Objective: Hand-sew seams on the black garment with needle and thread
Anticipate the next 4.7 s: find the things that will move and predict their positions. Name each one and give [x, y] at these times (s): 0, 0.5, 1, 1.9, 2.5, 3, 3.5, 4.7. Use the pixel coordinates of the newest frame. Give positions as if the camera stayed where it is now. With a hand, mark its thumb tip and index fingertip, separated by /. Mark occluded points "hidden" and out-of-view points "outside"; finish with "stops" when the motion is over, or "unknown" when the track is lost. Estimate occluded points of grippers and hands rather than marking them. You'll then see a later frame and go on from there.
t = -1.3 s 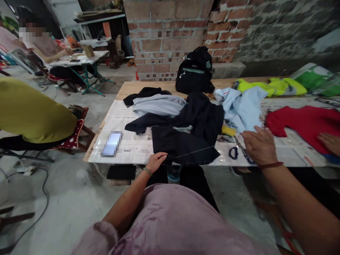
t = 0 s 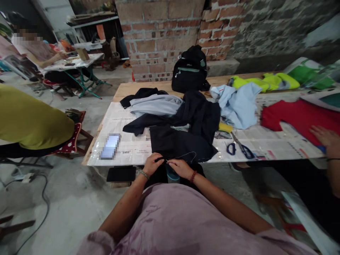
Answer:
sewing needle with white thread: [166, 161] [165, 160] [165, 160] [166, 159] [180, 139] [168, 157] stops
right hand: [170, 163]/[165, 163] [168, 162]/[164, 163] [167, 161]/[164, 164] [168, 160]/[166, 164] [181, 142]/[178, 139] [169, 157]/[168, 153] [168, 157]/[168, 158] [167, 153]/[169, 153]

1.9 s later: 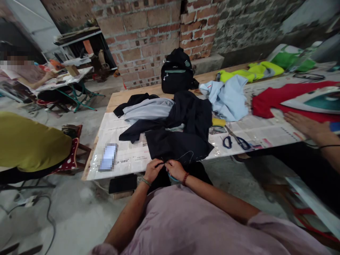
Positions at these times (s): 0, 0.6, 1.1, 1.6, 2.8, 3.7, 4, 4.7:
sewing needle with white thread: [164, 163] [173, 141] [165, 161] [165, 161] [165, 160] [164, 151] [184, 133] [212, 116]
right hand: [166, 163]/[164, 168] [175, 145]/[171, 142] [166, 160]/[165, 156] [165, 161]/[166, 161] [164, 157]/[166, 157] [166, 156]/[164, 156] [188, 139]/[183, 140] [212, 117]/[209, 116]

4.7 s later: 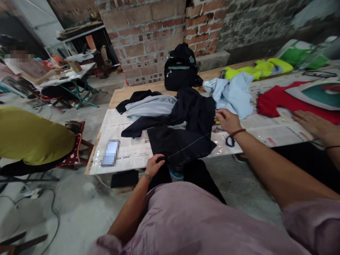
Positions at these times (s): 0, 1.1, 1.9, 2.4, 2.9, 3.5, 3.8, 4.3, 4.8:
sewing needle with white thread: [216, 113] [166, 158] [167, 158] [166, 158] stops
right hand: [216, 114]/[213, 113] [170, 158]/[167, 159] [171, 159]/[169, 161] [170, 158]/[169, 161] [169, 155]/[165, 159] [165, 153]/[167, 154] [165, 153]/[167, 155] stops

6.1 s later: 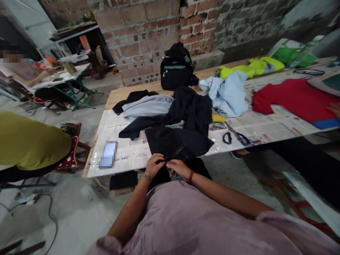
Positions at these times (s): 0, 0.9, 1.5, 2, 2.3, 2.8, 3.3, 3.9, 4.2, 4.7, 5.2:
sewing needle with white thread: [166, 162] [170, 164] [170, 166] [169, 164] [168, 164] [166, 164] [168, 164] [167, 166] [172, 165] [164, 148] [161, 148]
left hand: [164, 162]/[165, 161] [167, 161]/[168, 161] [165, 171]/[162, 160] [165, 166]/[168, 164] [164, 164]/[166, 162] [164, 165]/[166, 163] [165, 164]/[167, 162] [160, 161]/[161, 160] [162, 162]/[162, 161] stops
right hand: [167, 165]/[166, 166] [169, 168]/[168, 169] [168, 166]/[168, 167] [169, 165]/[168, 165] [169, 164]/[169, 167] [167, 164]/[168, 167] [169, 164]/[170, 167] [169, 167]/[169, 169] [174, 166]/[173, 168] [165, 146]/[170, 147] [162, 150]/[161, 150]

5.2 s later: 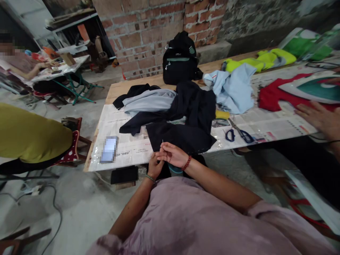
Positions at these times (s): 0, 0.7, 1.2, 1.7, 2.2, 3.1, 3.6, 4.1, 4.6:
sewing needle with white thread: [162, 144] [196, 120] [213, 111] [216, 109] [168, 158] [168, 157] [170, 160] [168, 161] [165, 161]
left hand: [164, 158]/[165, 155] [164, 158]/[164, 157] [164, 157]/[164, 157] [162, 156]/[163, 155] [159, 155]/[160, 153] [162, 161]/[162, 158] [164, 167]/[164, 163] [162, 162]/[162, 160] [162, 161]/[162, 159]
right hand: [163, 146]/[162, 146] [197, 129]/[192, 129] [215, 114]/[210, 112] [218, 110]/[215, 109] [171, 161]/[169, 163] [170, 159]/[169, 161] [170, 161]/[170, 163] [170, 162]/[169, 165] [168, 163]/[167, 166]

